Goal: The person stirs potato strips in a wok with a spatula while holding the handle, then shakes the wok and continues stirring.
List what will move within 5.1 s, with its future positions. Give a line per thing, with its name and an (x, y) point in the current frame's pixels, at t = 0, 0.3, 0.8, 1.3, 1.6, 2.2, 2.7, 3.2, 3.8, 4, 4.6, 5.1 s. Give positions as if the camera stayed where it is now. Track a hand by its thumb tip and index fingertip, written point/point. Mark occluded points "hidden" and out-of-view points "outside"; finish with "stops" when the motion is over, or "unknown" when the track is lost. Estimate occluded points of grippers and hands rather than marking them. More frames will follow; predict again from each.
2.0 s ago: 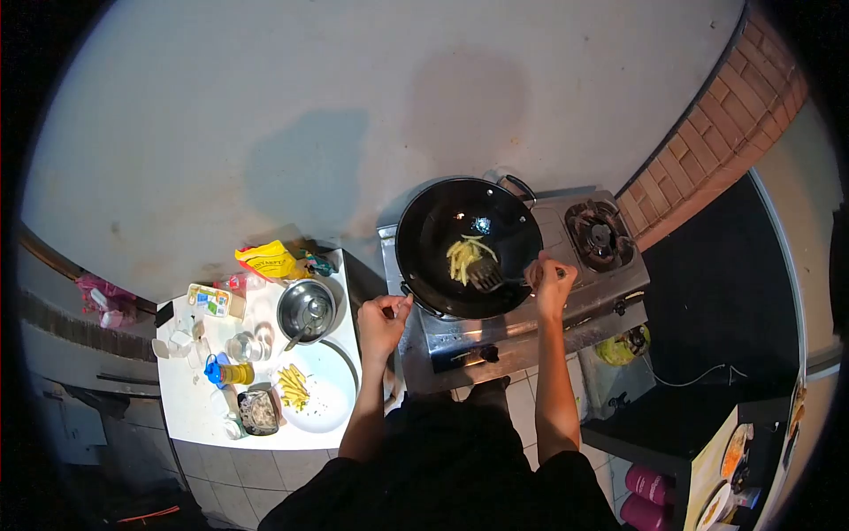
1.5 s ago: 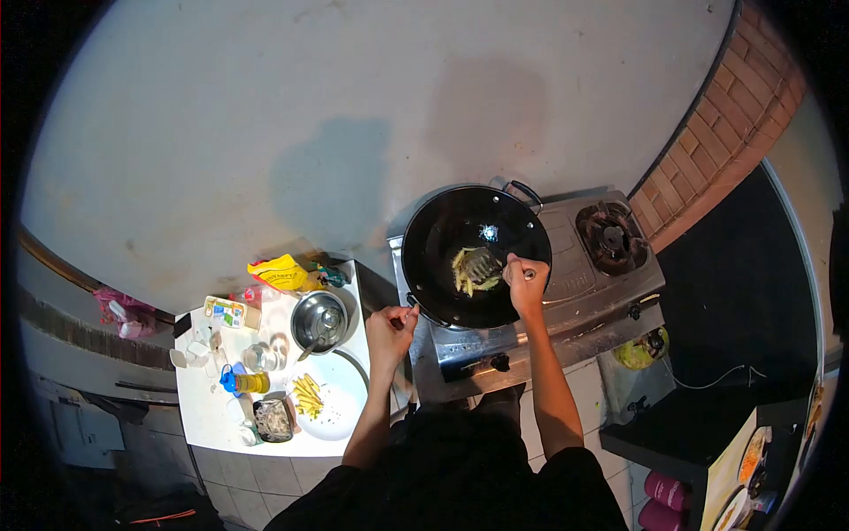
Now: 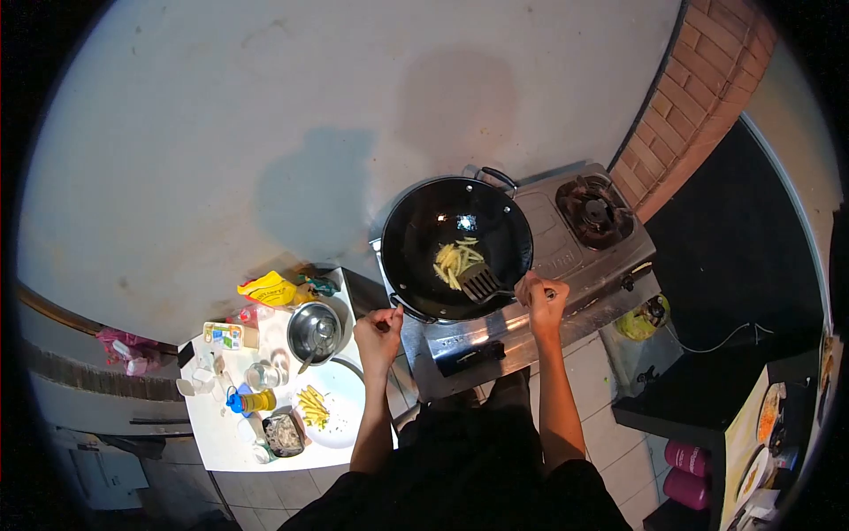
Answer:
black slotted spatula: (494, 287) (496, 282) (500, 258) (504, 248) (508, 242) (504, 243) (501, 246) (490, 247) (478, 254) (481, 258) (492, 250) (497, 250)
right hand: (531, 271)/(534, 299) (533, 265)/(539, 293) (528, 233)/(537, 261) (532, 208)/(543, 236) (531, 204)/(544, 231) (522, 209)/(535, 235) (521, 213)/(534, 238) (513, 212)/(523, 238) (491, 221)/(504, 247) (489, 227)/(503, 250) (500, 222)/(514, 245) (508, 216)/(523, 240)

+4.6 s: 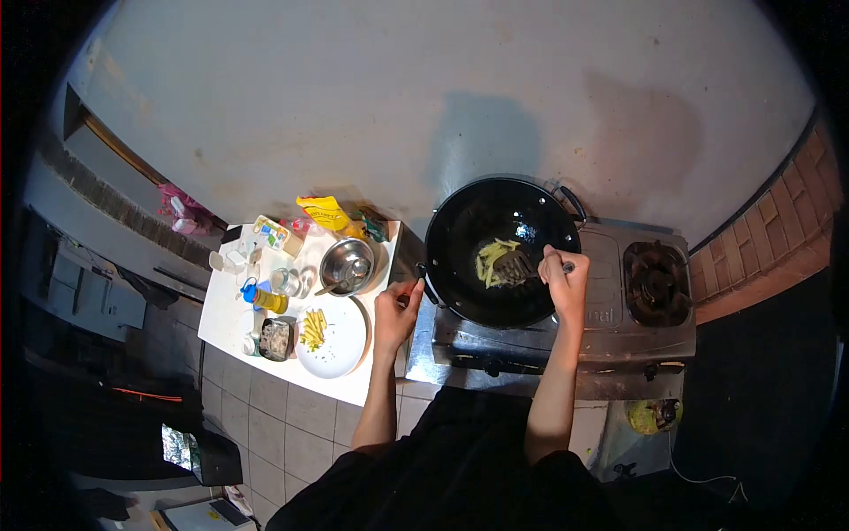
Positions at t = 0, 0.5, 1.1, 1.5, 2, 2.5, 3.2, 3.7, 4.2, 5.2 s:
black slotted spatula: (527, 268) (531, 270) (521, 265) (544, 273) (541, 277) (528, 279) (521, 277) (524, 279) (532, 269) (509, 268)
right hand: (547, 245)/(551, 274) (558, 243)/(561, 273) (537, 239)/(543, 267) (561, 250)/(568, 277) (552, 245)/(561, 271) (548, 245)/(552, 276) (546, 247)/(549, 277) (562, 253)/(565, 284) (578, 249)/(574, 283) (541, 248)/(540, 277)

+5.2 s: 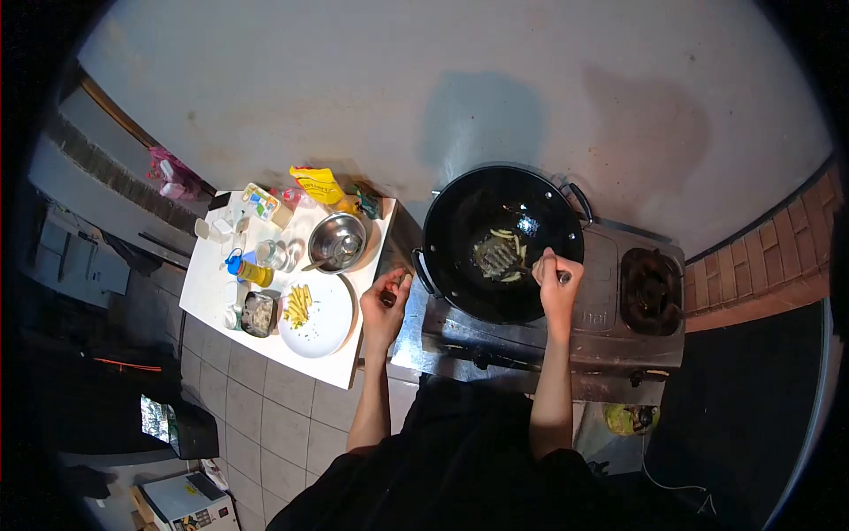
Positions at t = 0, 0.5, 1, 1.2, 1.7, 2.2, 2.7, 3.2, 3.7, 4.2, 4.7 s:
black slotted spatula: (512, 263) (521, 267) (528, 261) (523, 257) (521, 257) (524, 258) (523, 259) (531, 255) (518, 257) (524, 255) (534, 264)
right hand: (547, 246)/(543, 275) (567, 246)/(559, 277) (570, 239)/(565, 270) (552, 234)/(551, 263) (551, 234)/(546, 262) (550, 237)/(547, 265) (550, 236)/(548, 264) (565, 238)/(560, 266) (549, 238)/(545, 265) (554, 236)/(551, 266) (568, 239)/(564, 268)

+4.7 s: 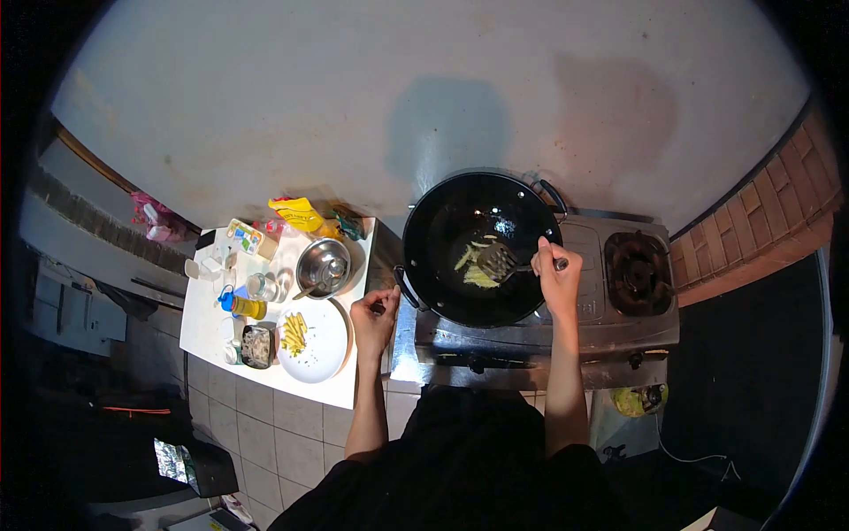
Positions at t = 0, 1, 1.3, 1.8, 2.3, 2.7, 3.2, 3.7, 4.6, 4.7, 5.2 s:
black slotted spatula: (512, 265) (518, 272) (505, 272) (498, 256) (498, 252) (514, 255) (528, 258) (523, 261) (505, 254) (514, 254) (504, 270)
pile of potato strips: (479, 264) (465, 258) (465, 258) (471, 262) (475, 263) (471, 256) (476, 260) (476, 260) (461, 258) (465, 256) (479, 254)
left hand: (399, 287)/(396, 294) (394, 276)/(393, 279) (390, 281)/(388, 285) (393, 291)/(390, 292) (398, 318)/(394, 318) (390, 290)/(388, 294) (394, 279)/(390, 281) (394, 278)/(391, 281) (395, 285)/(392, 287) stops
right hand: (542, 237)/(542, 266) (543, 240)/(545, 272) (511, 236)/(529, 263) (484, 211)/(511, 233) (479, 195)/(504, 218) (531, 204)/(548, 237) (534, 210)/(549, 237) (521, 211)/(538, 236) (526, 210)/(533, 247) (529, 214)/(538, 249) (538, 224)/(539, 261)

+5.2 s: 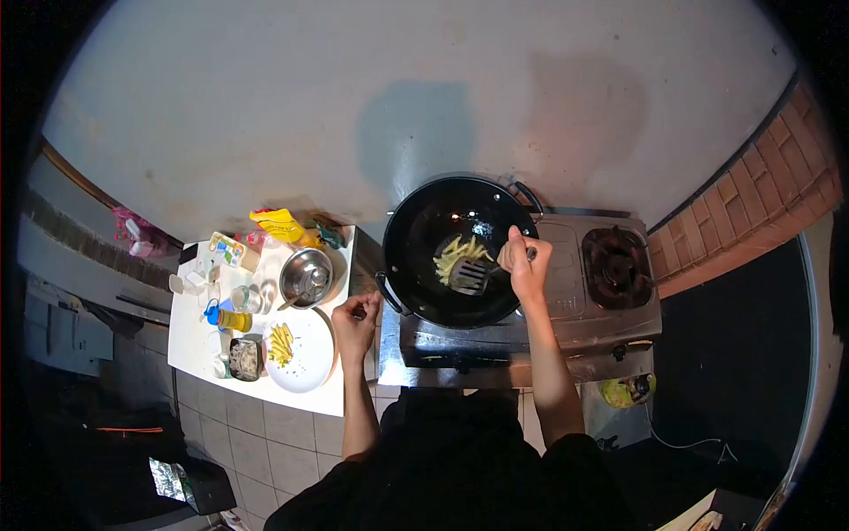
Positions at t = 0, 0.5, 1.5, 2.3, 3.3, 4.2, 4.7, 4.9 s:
right hand: (514, 226)/(517, 262) (507, 228)/(510, 261) (511, 242)/(510, 274) (537, 247)/(530, 280) (516, 256)/(513, 287) (528, 252)/(520, 284) (520, 251)/(512, 283) (517, 248)/(511, 279)

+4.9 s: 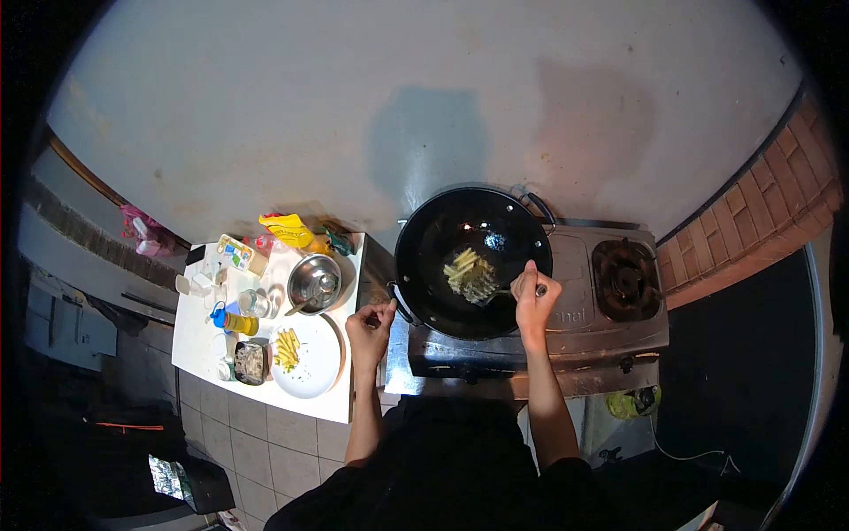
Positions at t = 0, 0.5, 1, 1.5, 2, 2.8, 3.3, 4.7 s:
black slotted spatula: (492, 288) (489, 270) (490, 275) (492, 276) (480, 270) (498, 294) stops
pile of potato strips: (464, 271) (467, 277) (470, 281) (470, 281) (475, 285) (471, 278) stops
right hand: (530, 260)/(523, 291) (536, 240)/(529, 274) (518, 251)/(511, 280) (532, 252)/(522, 283) (511, 243)/(504, 272) (538, 275)/(533, 306) (528, 266)/(521, 295) (530, 279)/(537, 312)

